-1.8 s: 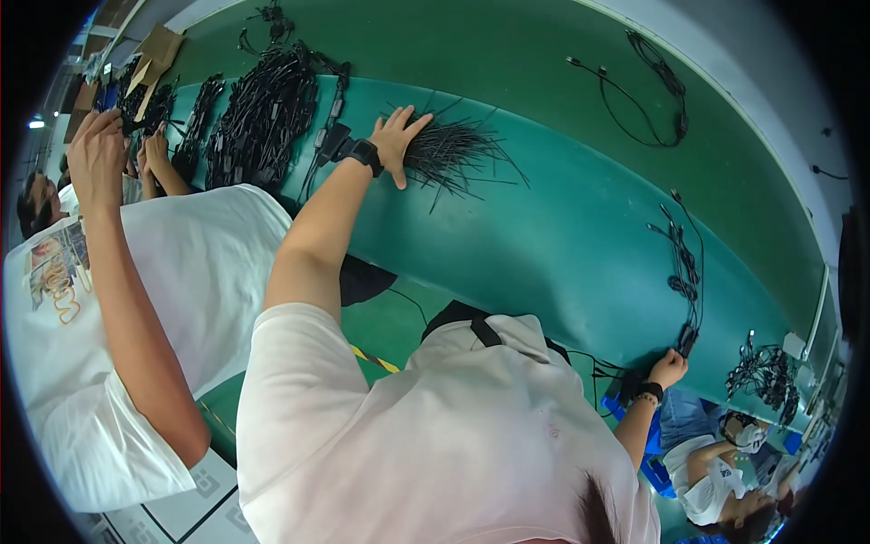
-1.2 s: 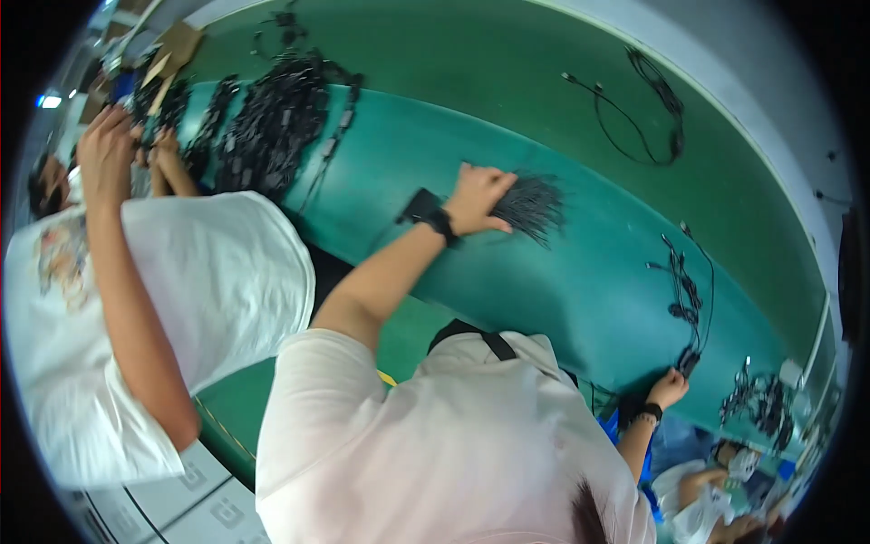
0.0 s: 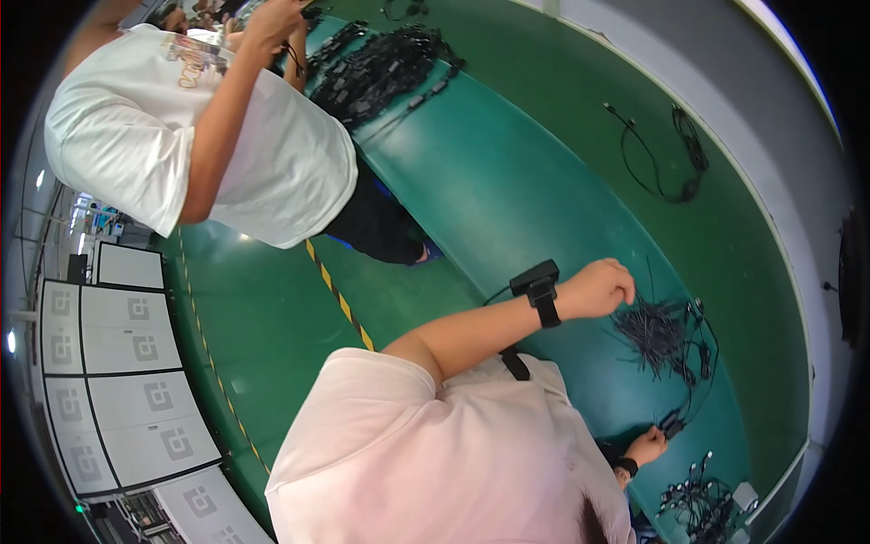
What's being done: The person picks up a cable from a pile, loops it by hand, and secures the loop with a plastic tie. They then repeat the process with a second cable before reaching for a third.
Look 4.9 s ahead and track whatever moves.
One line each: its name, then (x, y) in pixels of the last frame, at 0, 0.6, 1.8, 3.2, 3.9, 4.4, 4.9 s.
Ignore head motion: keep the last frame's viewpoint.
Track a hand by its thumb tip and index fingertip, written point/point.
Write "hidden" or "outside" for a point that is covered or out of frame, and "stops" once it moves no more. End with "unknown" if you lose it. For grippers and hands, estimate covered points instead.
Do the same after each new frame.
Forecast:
left hand: (616, 293)/(624, 300) (606, 120)/(623, 119) (481, 232)/(483, 209) (488, 259)/(492, 234) (493, 265)/(498, 240) unknown
right hand: (655, 427)/(657, 431) (652, 431)/(653, 436) (631, 437)/(633, 441) (639, 480)/(647, 479) (656, 490)/(660, 492) (663, 507)/(662, 512) (662, 520)/(662, 526)

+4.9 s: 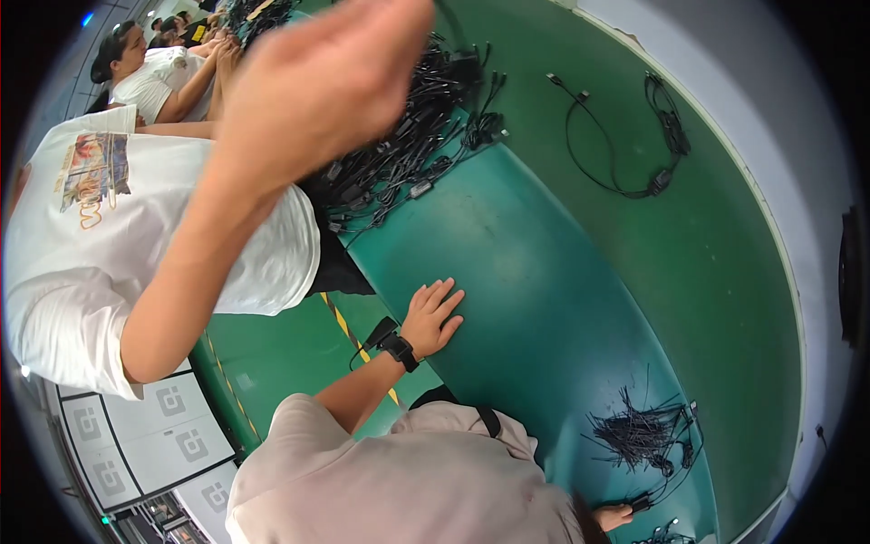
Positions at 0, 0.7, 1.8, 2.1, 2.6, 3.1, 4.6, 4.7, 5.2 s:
right hand: (627, 502)/(628, 505) (622, 489)/(623, 490) (620, 475)/(623, 476) (621, 480)/(625, 477) (619, 471)/(622, 471) (615, 471)/(616, 472) (622, 463)/(624, 463) stops

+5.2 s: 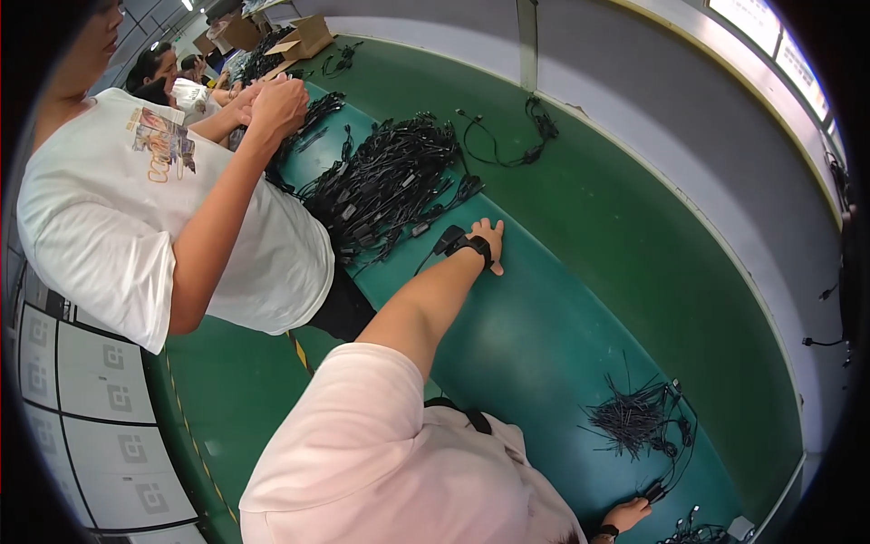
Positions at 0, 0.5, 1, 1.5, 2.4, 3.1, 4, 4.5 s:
black cables with inline modules: (673, 462) (673, 462) (673, 462) (673, 462) (667, 460) (701, 482) (621, 332) (568, 330)
single black twist tie: hidden hidden hidden (597, 420) (520, 307) (551, 339) hidden hidden
left hand: (496, 275)/(497, 221) (497, 300)/(495, 277) (504, 312)/(505, 296) (602, 404)/(609, 409) (512, 320)/(514, 327) (546, 343)/(549, 350) (516, 377)/(512, 392) (492, 352)/(485, 352)
right hand: (635, 501)/(637, 501) (641, 495)/(642, 495) (651, 489)/(653, 488) (598, 424)/(588, 425) (672, 453)/(677, 453) (745, 457)/(743, 450) (678, 270)/(690, 247) (592, 311)/(611, 290)

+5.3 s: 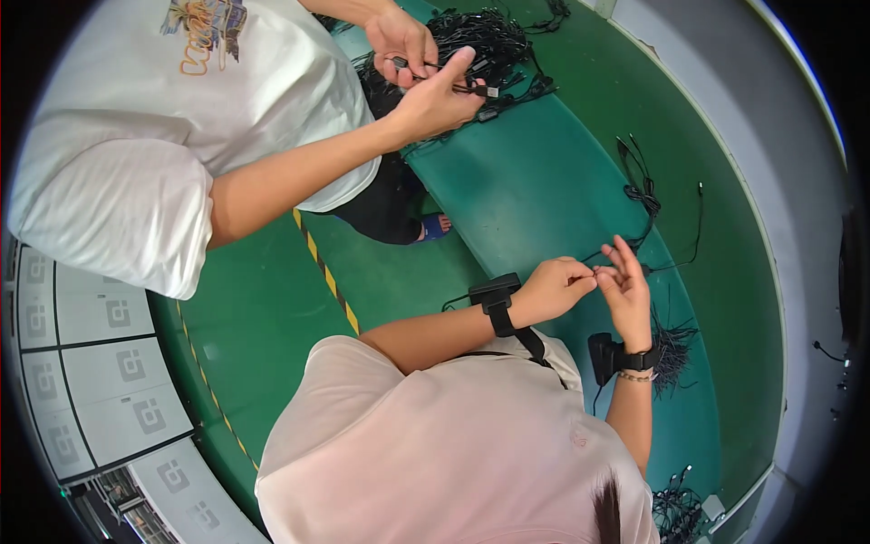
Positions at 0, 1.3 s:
left hand: (591, 282)/(590, 279) (592, 243)/(591, 251)
right hand: (607, 273)/(617, 243) (631, 368)/(642, 361)

